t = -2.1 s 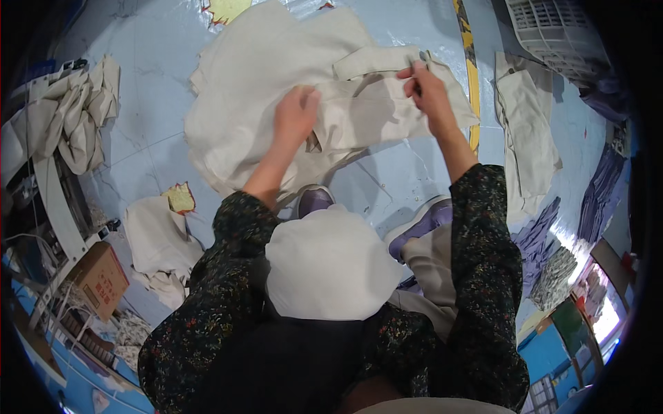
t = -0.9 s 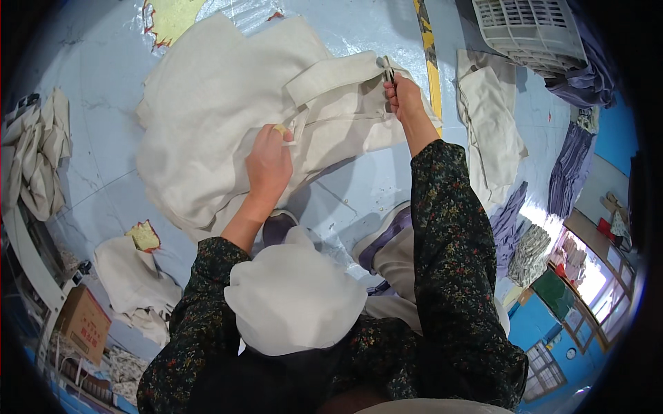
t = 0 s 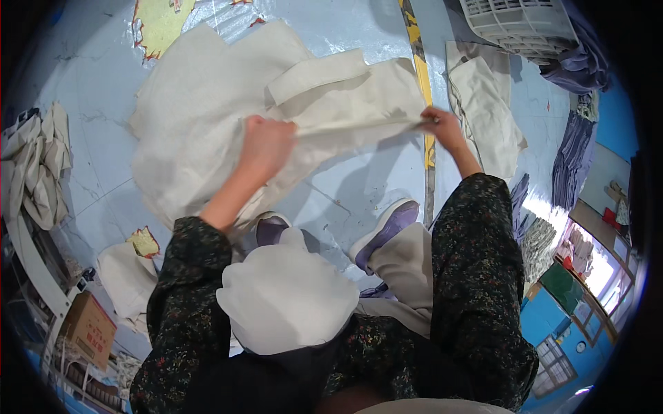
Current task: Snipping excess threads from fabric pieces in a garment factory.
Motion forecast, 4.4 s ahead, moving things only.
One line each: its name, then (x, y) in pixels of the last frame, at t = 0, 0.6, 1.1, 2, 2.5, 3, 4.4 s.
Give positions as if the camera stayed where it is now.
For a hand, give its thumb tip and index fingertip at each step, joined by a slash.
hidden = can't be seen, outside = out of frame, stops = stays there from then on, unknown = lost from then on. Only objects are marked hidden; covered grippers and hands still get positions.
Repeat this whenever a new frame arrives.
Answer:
black thread snips: (427, 122) (416, 63) (451, 93) (512, 117) hidden hidden (298, 63)
cream fabric piece: (347, 114) (199, 110) (240, 125) (252, 118) (252, 118) (252, 118) hidden
cream fabric piece: hidden hidden (493, 113) (492, 107) (471, 78) (453, 14) (253, 142)
left hand: (282, 136)/(289, 121) (99, 246)/(90, 239) (229, 211)/(227, 211) (372, 148)/(374, 146) (410, 147)/(402, 124) (272, 39)/outside (220, 165)/(218, 164)
right hand: (422, 123)/(424, 113) (405, 63)/(397, 44) (446, 104)/(455, 92) (510, 108)/(507, 111) (519, 72)/(519, 77) unknown

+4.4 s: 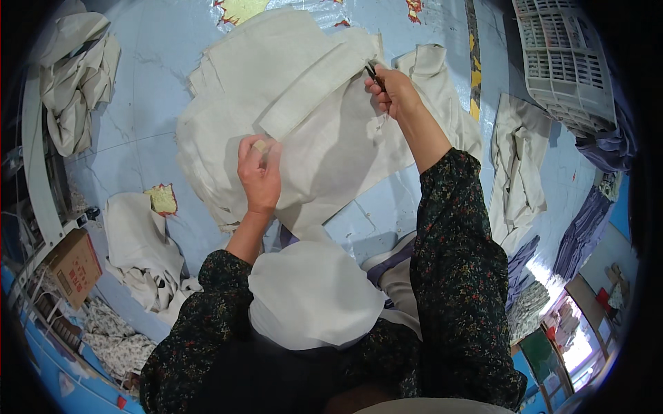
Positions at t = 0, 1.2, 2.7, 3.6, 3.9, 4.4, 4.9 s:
black thread snips: (375, 76) (306, 142) hidden (556, 173) (525, 193) (444, 151) (452, 136)
cream fabric piece: (321, 135) (330, 133) (282, 114) (319, 114) stops
cream fabric piece: (440, 98) (440, 98) (434, 120) (523, 155) (539, 147) (464, 152) (464, 145)
left hand: (277, 146)/(275, 144) (288, 157)/(273, 152) (174, 156)/(169, 154) (458, 57)/(456, 59) (452, 102)/(461, 119) (412, 156)/(407, 148) (414, 160)/(410, 158)
right hand: (379, 65)/(371, 80) (299, 128)/(305, 150) (435, 133)/(439, 130) (554, 164)/(549, 164) (527, 198)/(525, 185) (451, 148)/(440, 155) (452, 122)/(444, 135)

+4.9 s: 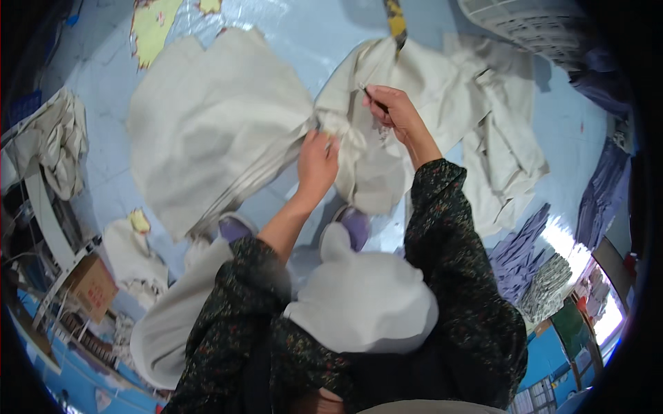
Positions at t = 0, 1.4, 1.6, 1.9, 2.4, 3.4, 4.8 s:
black thread snips: (376, 101) (488, 92) (482, 86) (479, 40) hidden hidden (393, 146)
cream fabric piece: (394, 109) (396, 113) (388, 114) (367, 95) (111, 57) (226, 132) (226, 132)
cream fabric piece: hidden hidden hidden hidden hidden (510, 133) (369, 92)
left hand: (336, 141)/(332, 140) (370, 214)/(374, 204) (367, 205)/(371, 201) (286, 179)/(298, 170) unknown
right hand: (372, 85)/(366, 103) (482, 97)/(486, 89) (478, 89)/(478, 83) (460, 96)/(465, 91) outside (503, 110)/(504, 99) (400, 134)/(386, 153)

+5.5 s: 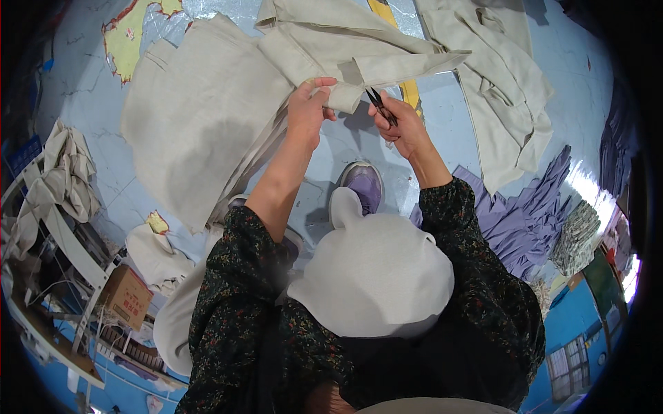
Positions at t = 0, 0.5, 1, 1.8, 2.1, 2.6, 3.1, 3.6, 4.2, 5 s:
black thread snips: (380, 106) (376, 98) (376, 100) (295, 29) (328, 26) (421, 31) (205, 8) (275, 106) (488, 33) hidden
cream fabric piece: (342, 50) (342, 50) (333, 50) (320, 52) (310, 49) (339, 63) (63, 134) (166, 122) (200, 125) (200, 125)
cream fabric piece: hidden hidden hidden hidden hidden hidden hidden hidden (500, 56) (434, 40)
right hand: (384, 91)/(372, 112) (378, 84)/(370, 107) (376, 84)/(373, 107) (294, 24)/(304, 42) (345, 9)/(352, 14) (424, 38)/(415, 21) (226, 7)/(186, 7) (280, 109)/(271, 105) (489, 32)/(492, 20) (517, 43)/(517, 45)

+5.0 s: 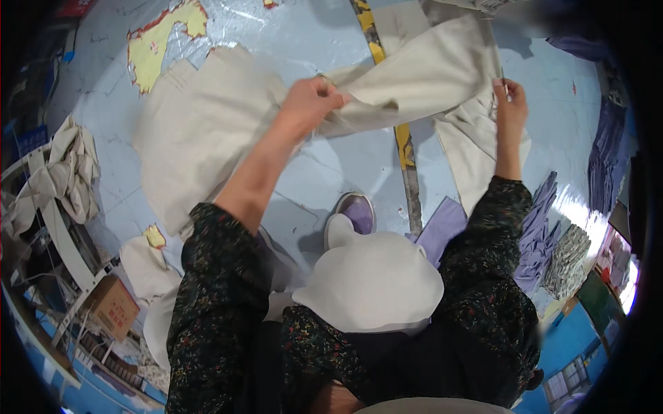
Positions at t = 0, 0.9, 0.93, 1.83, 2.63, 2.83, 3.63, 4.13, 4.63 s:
black thread snips: hidden (361, 107) (353, 105) (444, 81) outside (296, 4) (230, 126) (432, 102) (596, 88)
cream fabric piece: (420, 81) (375, 102) (375, 100) (378, 123) (334, 56) (198, 85) (167, 134) (210, 145) (210, 145)
cream fabric piece: hidden (467, 132) (467, 132) (467, 132) (467, 132) (467, 132) (467, 132) (471, 125) (515, 66)
left hand: (338, 100)/(336, 97) (356, 163)/(358, 160) (360, 165)/(362, 163) (370, 191)/(365, 190) (317, 47)/outside (88, 147)/(98, 100) (135, 243)/(134, 236) (189, 213)/(187, 213) (322, 97)/(322, 89)
right hand: (493, 77)/(494, 79) (356, 99)/(350, 116) (350, 94)/(343, 111) (437, 82)/(448, 75) (387, 9)/outside (279, 21)/(277, 13) (246, 118)/(234, 120) (433, 107)/(438, 89) (571, 83)/(574, 91)

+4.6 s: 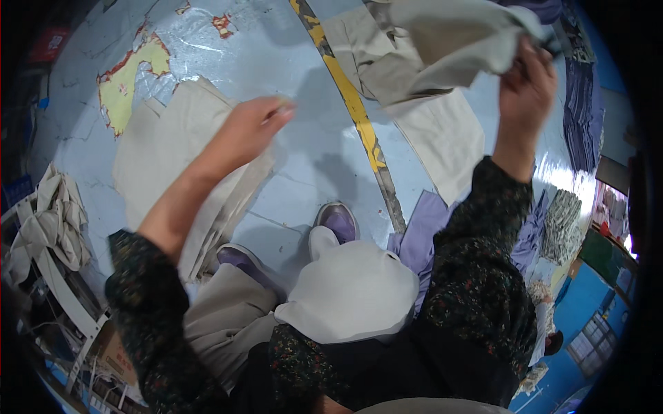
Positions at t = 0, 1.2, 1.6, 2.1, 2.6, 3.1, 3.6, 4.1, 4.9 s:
black thread snips: (546, 47) (357, 155) (370, 150) (362, 153) (354, 157) (345, 161) (275, 130) (175, 94) (154, 51)
cream fabric piece: (456, 47) (327, 128) (325, 127) (295, 137) (307, 131) (317, 131) (190, 194) (173, 222) (91, 214)
left hand: (285, 114)/(285, 107) (292, 139)/(295, 141) (290, 141)/(293, 143) (309, 153)/(310, 155) (304, 167)/(303, 172) (259, 126)/(274, 108) (237, 135)/(244, 119) (56, 190)/(50, 182) (111, 225)/(116, 216)
right hand: (520, 49)/(524, 56) (361, 146)/(350, 160) (375, 140)/(361, 152) (292, 103)/(301, 116) (340, 69)/(341, 80) (349, 170)/(343, 149) (345, 170)/(339, 138) (176, 110)/(188, 115) (157, 59)/(164, 65)

